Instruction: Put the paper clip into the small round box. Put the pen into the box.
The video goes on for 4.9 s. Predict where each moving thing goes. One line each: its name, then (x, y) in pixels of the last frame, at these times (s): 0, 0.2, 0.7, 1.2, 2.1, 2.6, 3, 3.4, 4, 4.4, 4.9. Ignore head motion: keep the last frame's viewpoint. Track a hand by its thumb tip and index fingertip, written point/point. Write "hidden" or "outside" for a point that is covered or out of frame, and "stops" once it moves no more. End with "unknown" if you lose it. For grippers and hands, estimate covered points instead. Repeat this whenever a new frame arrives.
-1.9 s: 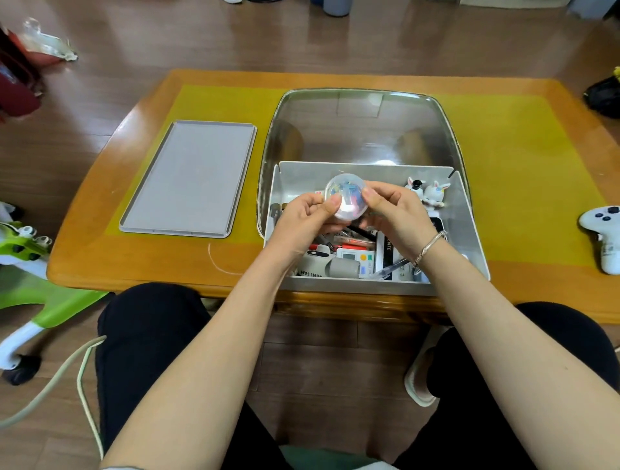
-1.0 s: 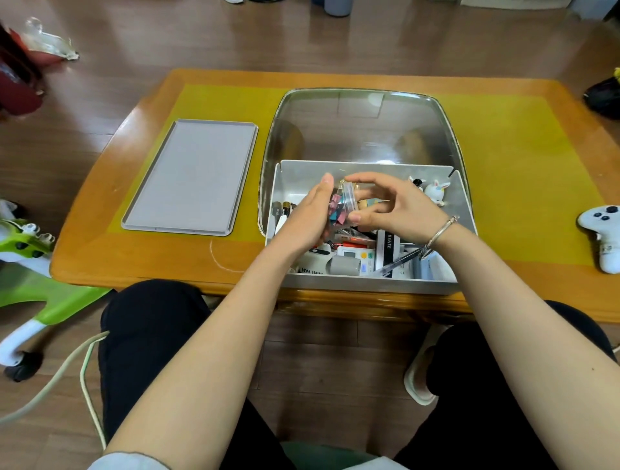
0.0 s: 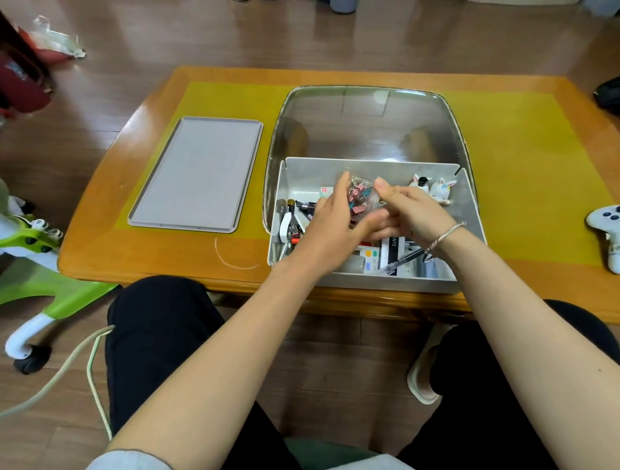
small round clear box of clips: (361, 198) (358, 193) (349, 201) (323, 167) (300, 181) (299, 197) (303, 193) stops
left hand: (382, 210)/(350, 171) (373, 202)/(343, 176) (349, 199)/(343, 205) (354, 214)/(315, 189) (356, 225)/(310, 197) (363, 240)/(314, 215) (319, 221)/(306, 200) (307, 204)/(307, 174) (303, 197)/(311, 170) (311, 203)/(319, 181) (315, 220)/(330, 199)
right hand: (371, 181)/(359, 212) (370, 173)/(355, 216) (358, 197)/(344, 205) (327, 161)/(334, 171) (302, 173)/(311, 172) (308, 187)/(312, 186) (342, 196)/(331, 195) (343, 217)/(329, 211) (333, 209)/(326, 205) (350, 198)/(348, 172) (383, 199)/(380, 176)

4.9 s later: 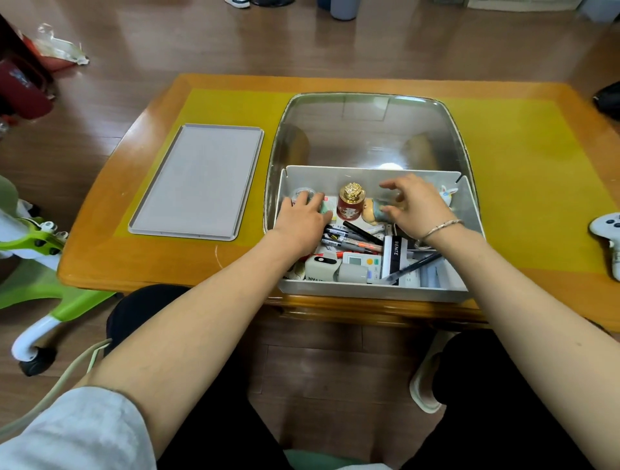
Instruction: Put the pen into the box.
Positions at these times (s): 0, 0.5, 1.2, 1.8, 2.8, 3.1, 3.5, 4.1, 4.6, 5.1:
black and white rectangular case: (392, 257) (392, 257) (426, 210) (419, 225) (437, 226) hidden hidden hidden hidden hidden
white remote control: (366, 264) (366, 264) (366, 264) (366, 264) (378, 268) (397, 247) (429, 234) (437, 243) stops
white and grey handheld gadget: (336, 270) (336, 270) (336, 270) (336, 270) (348, 270) (350, 272) (368, 236) (451, 209) (450, 214) (449, 220)
left hand: (317, 228)/(331, 207) (326, 231)/(329, 206) (291, 237)/(276, 188) (290, 244)/(271, 192) (344, 272)/(343, 247) (337, 275)/(336, 252) (345, 239)/(346, 219) (415, 212)/(426, 194) (346, 223)/(351, 208) (293, 246)/(308, 220)
right hand: (384, 207)/(381, 184) (397, 241)/(399, 228) (416, 192)/(425, 177) (433, 220)/(414, 206) (379, 283)/(386, 263) (391, 247)/(391, 239) (429, 236)/(423, 228) (463, 211)/(452, 191) (428, 218)/(422, 196) (332, 256)/(315, 242)

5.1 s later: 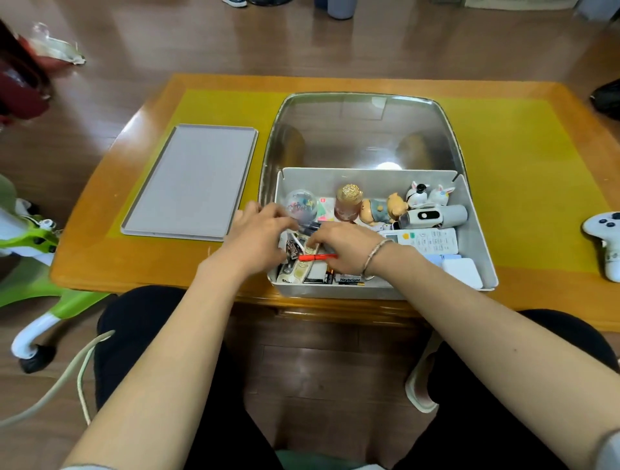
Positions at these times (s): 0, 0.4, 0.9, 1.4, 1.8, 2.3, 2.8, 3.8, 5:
cream remote with display: (298, 268) (307, 265) (329, 244) (437, 187) (402, 192) stops
small white and blue stapler: hidden hidden hidden hidden (303, 243) (429, 191) (442, 189) stops
red pen: (318, 257) (318, 257) (318, 257) (318, 257) (318, 257) (318, 257) (318, 257) (335, 252) (336, 195)
bunch of pink and black pens: (354, 239) (354, 239) (354, 239) (354, 239) (354, 239) (354, 239) (354, 239) (354, 230) (354, 197)
left hand: (284, 247)/(299, 220) (282, 245)/(300, 229) (286, 250)/(300, 230) (294, 256)/(296, 231) (305, 254)/(295, 221) (411, 211)/(404, 176) (326, 206)/(325, 185) (316, 249)/(319, 249) (325, 196)/(332, 181)
right hand: (324, 256)/(307, 242) (326, 249)/(297, 237) (350, 248)/(345, 230) (451, 204)/(454, 180) (456, 202)/(454, 187) (397, 196)/(395, 179) (439, 199)/(445, 171) (354, 234)/(364, 231) (340, 208)/(353, 207)

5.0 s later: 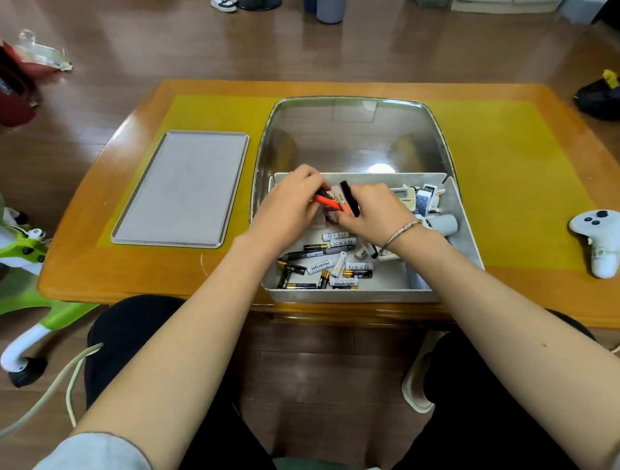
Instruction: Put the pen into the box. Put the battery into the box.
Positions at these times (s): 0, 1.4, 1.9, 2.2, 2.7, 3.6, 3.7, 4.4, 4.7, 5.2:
grey storage box: (366, 235) (374, 237) (392, 232) stops
red pen: (328, 202) (456, 193) (463, 187) stops
bunch of pink and black pens: (348, 202) (446, 205) (459, 220) stops
black gel pen: (315, 253) (315, 253) (315, 253) (315, 253) (325, 249) (457, 200) (456, 200) (471, 212) stops
left hand: (319, 200)/(326, 185) (285, 235)/(271, 185) (304, 238)/(284, 189) (299, 227)/(287, 185) (297, 227)/(287, 187) stops
right hand: (334, 213)/(347, 211) (430, 210)/(450, 183) (373, 282)/(365, 276) (365, 251)/(361, 252) (346, 259)/(356, 250) (467, 197)/(473, 189) (459, 196)/(470, 189) (309, 292)/(301, 263) (328, 268)/(327, 244) (374, 273)/(379, 266)

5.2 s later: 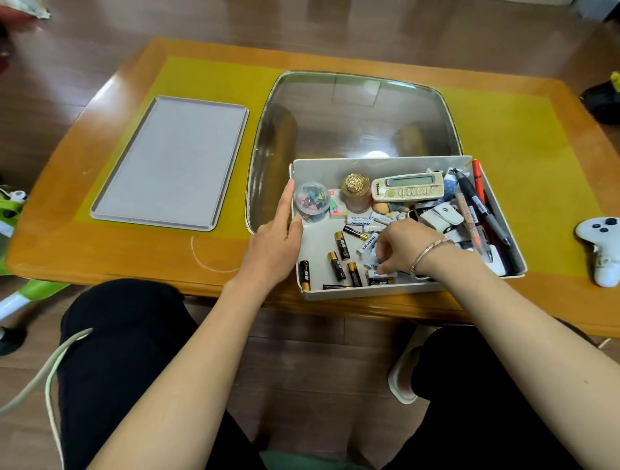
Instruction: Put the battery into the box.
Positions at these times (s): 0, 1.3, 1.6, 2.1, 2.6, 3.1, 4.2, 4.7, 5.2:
clear and black pen: (399, 270) (479, 219) stops
black and gold battery: (336, 266) (312, 274) (317, 257) (347, 250) (342, 264) (312, 264) (311, 276) stops
black and gold battery: (342, 245) (342, 245) (342, 245) (342, 245) (342, 245) (342, 245) (342, 245) (342, 245) (317, 252)
right hand: (376, 268)/(381, 262) (304, 273)/(324, 256) (321, 262)/(331, 248) (341, 259)/(338, 250) (338, 262)/(348, 259) (304, 265)/(305, 251) (346, 284)/(340, 269) (318, 285)/(322, 276) (307, 277)/(299, 256)

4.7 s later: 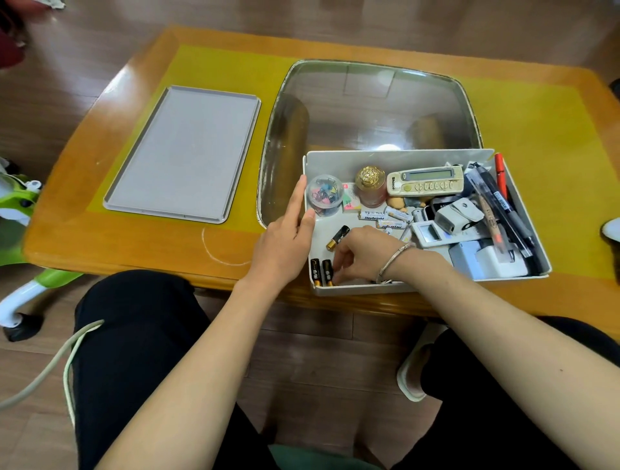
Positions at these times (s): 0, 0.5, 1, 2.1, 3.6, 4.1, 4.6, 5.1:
black and gold battery: (337, 237) (334, 248) hidden (337, 273) stops
right hand: (331, 281)/(334, 272) (319, 273)/(311, 251) (322, 274)/(316, 254) (337, 268)/(338, 255) (339, 276)/(349, 257) (347, 263)/(333, 249) (337, 260)/(322, 245) (351, 273)/(355, 258)

